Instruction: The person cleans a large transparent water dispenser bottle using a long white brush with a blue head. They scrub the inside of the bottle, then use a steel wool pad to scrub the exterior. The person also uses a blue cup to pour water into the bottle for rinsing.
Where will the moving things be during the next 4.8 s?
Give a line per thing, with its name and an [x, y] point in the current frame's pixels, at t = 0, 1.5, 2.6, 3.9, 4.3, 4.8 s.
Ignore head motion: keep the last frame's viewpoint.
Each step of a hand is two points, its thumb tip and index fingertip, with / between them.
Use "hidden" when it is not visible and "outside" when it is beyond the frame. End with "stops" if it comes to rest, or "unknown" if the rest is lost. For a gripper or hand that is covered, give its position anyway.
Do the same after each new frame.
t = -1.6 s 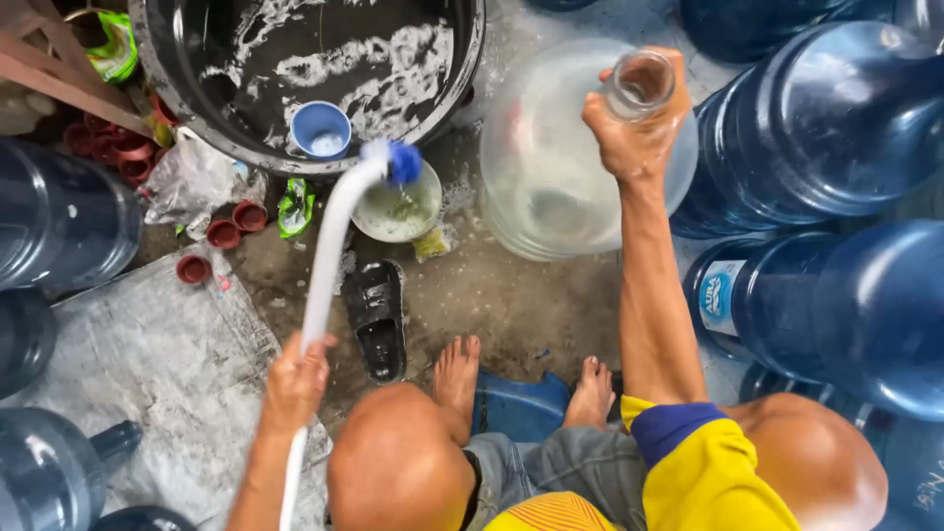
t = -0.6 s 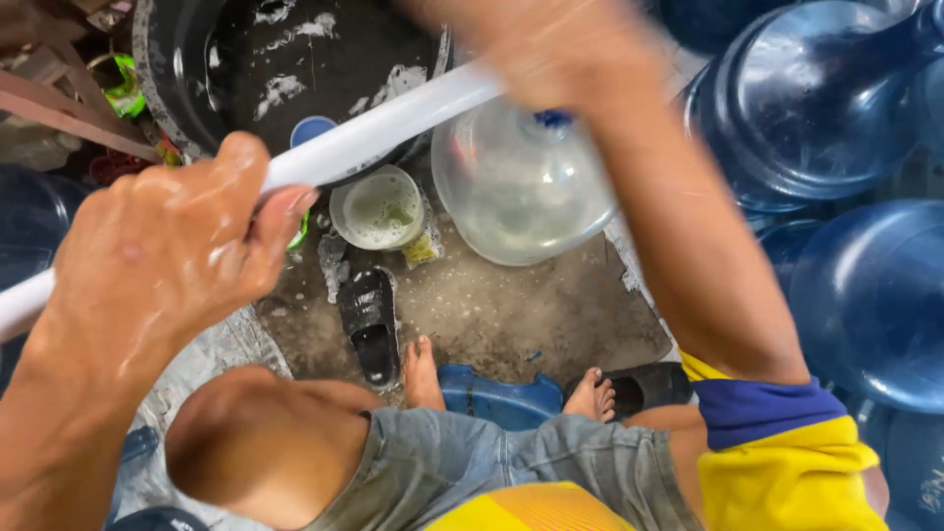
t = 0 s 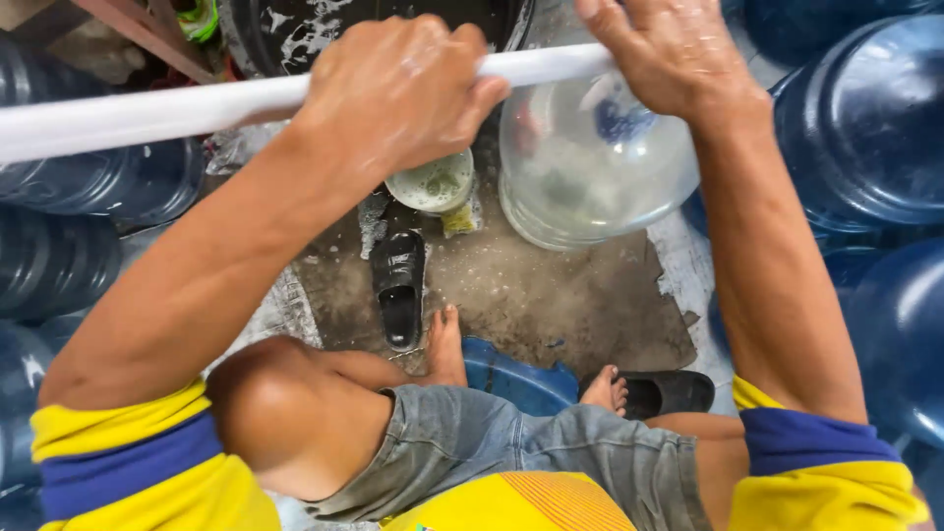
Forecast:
large clear water bottle: hidden [634, 169] [617, 105] [617, 124] [620, 118] [613, 125]
long white brush with blue head: [354, 89] [448, 166] [477, 273] [522, 296] [522, 288] [512, 288]
left hand: [498, 88]/[448, 71] [519, 148]/[466, 153] [469, 308]/[447, 319] [539, 289]/[529, 309] [543, 307]/[526, 311] [523, 306]/[522, 312]

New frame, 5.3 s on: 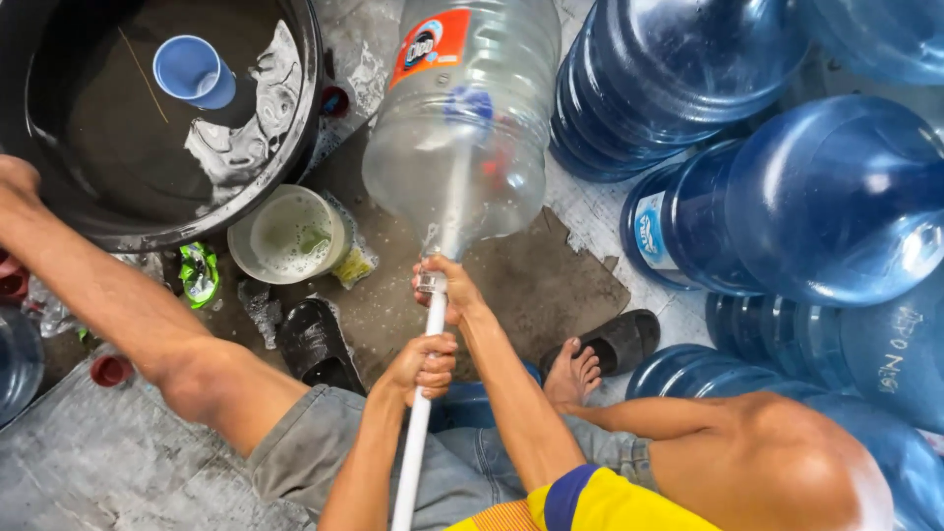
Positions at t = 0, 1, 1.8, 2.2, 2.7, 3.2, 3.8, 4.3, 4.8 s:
large clear water bottle: [466, 112] [452, 99] [453, 100] [462, 98] [465, 100] [457, 95] [452, 100] stops
left hand: [451, 341]/[430, 353] [447, 358]/[441, 369] [451, 352]/[446, 358] [459, 357]/[443, 364] [458, 354]/[435, 363] [455, 350]/[439, 358] [454, 346]/[432, 356] [445, 345]/[435, 356] [451, 347]/[444, 355]
right hand: [424, 265]/[421, 263] [420, 255]/[423, 256] [418, 257]/[423, 259] [420, 242]/[424, 246] [418, 246]/[421, 250] [415, 247]/[419, 253] [413, 253]/[421, 257] stops

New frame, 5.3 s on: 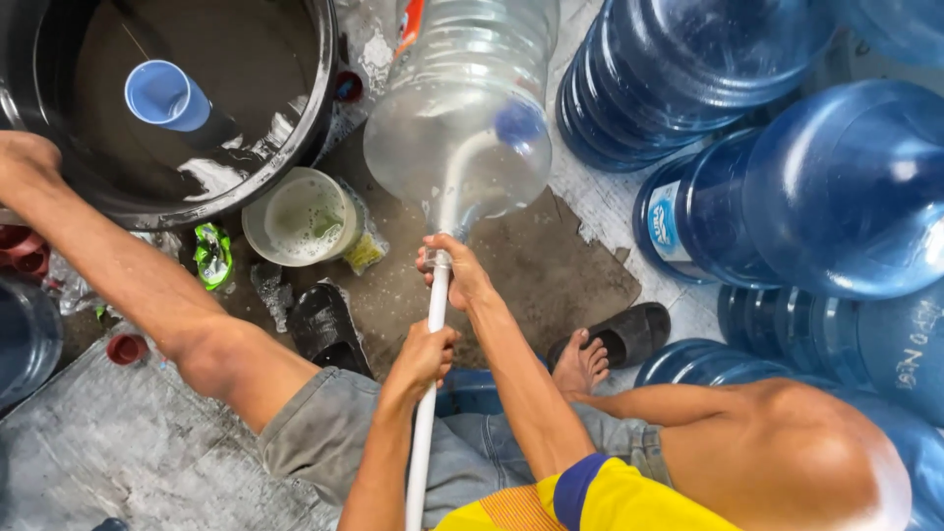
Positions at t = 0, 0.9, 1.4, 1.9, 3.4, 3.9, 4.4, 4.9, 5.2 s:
large clear water bottle: [463, 91] [476, 84] [481, 84] [477, 84] [476, 82] [481, 83] [473, 93] [470, 90] [466, 84]
long white brush with blue head: [437, 307] [446, 303] [457, 296] [443, 306] [446, 296] [445, 295] [438, 296] stops
left hand: [457, 333]/[446, 340] [467, 348]/[448, 353] [456, 311]/[455, 340] [457, 332]/[448, 347] [463, 318]/[444, 326] [457, 315]/[453, 323] [452, 313]/[451, 320] [460, 315]/[451, 319] [455, 336]/[451, 344]
right hand: [424, 240]/[423, 241] [437, 234]/[431, 235] [442, 236]/[436, 235] [436, 236]/[434, 236] [432, 227]/[432, 230] [432, 229]/[430, 232] [429, 231]/[428, 236] [427, 234]/[427, 240] [422, 237]/[423, 243]

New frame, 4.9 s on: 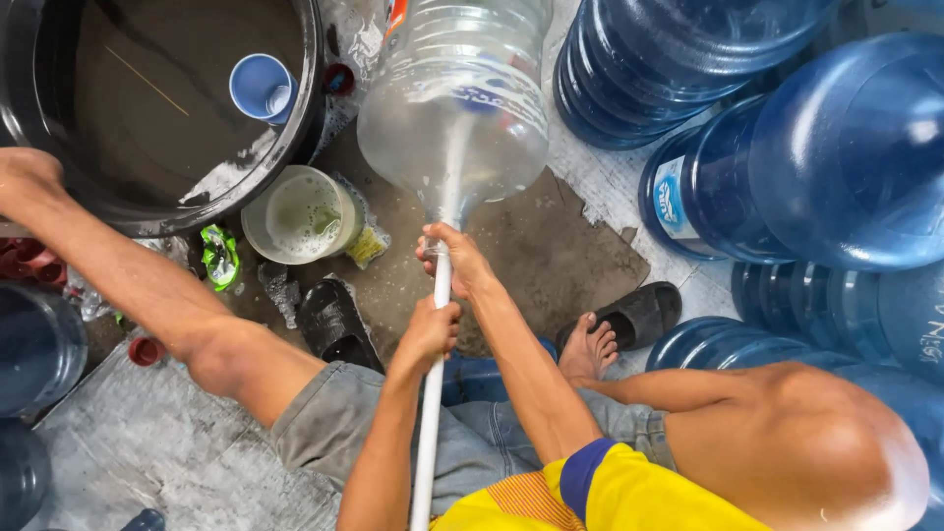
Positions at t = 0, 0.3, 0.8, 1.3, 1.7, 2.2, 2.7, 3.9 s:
left hand: [458, 310]/[450, 315] [454, 332]/[451, 340] [455, 317]/[449, 321] [461, 334]/[453, 338] [454, 322]/[451, 324] [456, 311]/[440, 324] [454, 320]/[444, 320] [452, 335]/[439, 339]

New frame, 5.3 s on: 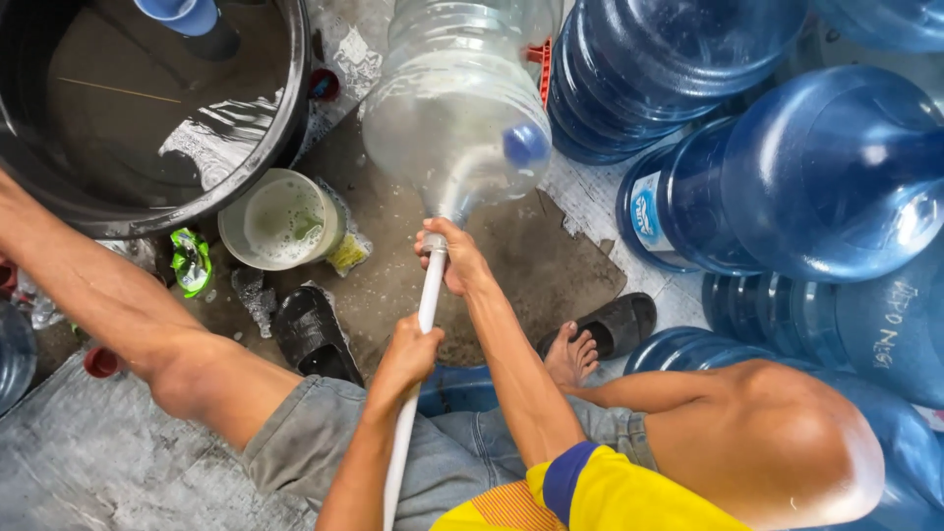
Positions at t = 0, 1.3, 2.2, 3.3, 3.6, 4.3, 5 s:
large clear water bottle: [462, 86] [461, 83] [460, 84] [452, 141] [452, 141] [450, 139] [449, 133]
long white brush with blue head: [428, 307] [437, 302] [436, 299] [436, 316] [434, 316] [431, 322] [433, 328]
left hand: [440, 332]/[432, 331] [453, 345]/[438, 350] [453, 345]/[438, 345] [450, 323]/[443, 320] [452, 299]/[428, 284] [458, 280]/[436, 272] [327, 232]/[314, 236]
right hand: [422, 224]/[421, 232] [425, 221]/[424, 226] [428, 223]/[424, 227] [424, 278]/[424, 275] [423, 268]/[443, 266] [508, 156]/[510, 145] [508, 162]/[515, 146]

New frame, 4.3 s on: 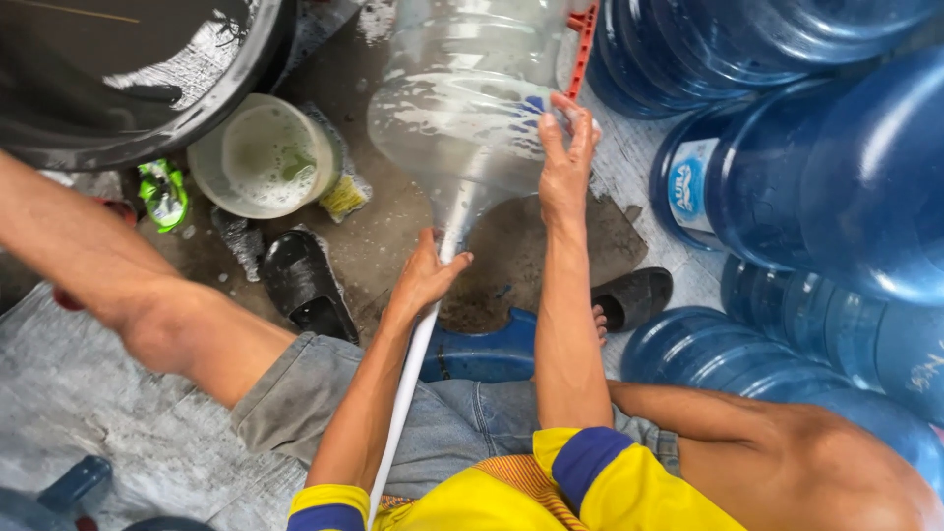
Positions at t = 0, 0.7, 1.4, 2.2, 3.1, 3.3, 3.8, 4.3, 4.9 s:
grey steel wool pad: [239, 242] [239, 242] [239, 242] [225, 243] [570, 146] [529, 149] [531, 165] [528, 167] [514, 167]
left hand: [466, 253]/[441, 237] [316, 170]/[302, 171] [291, 167]/[284, 175] [240, 237]/[230, 263] [514, 135]/[495, 105] [495, 105]/[467, 65] [495, 113]/[466, 70] [498, 117]/[473, 76] [482, 100]/[398, 38]
right hand: [548, 118]/[550, 100] [546, 123]/[556, 102] [541, 129]/[549, 109] [555, 143]/[558, 110] [583, 98]/[580, 70] [552, 129]/[555, 99] [539, 134]/[538, 149] [533, 137]/[531, 142] [524, 135]/[523, 131]

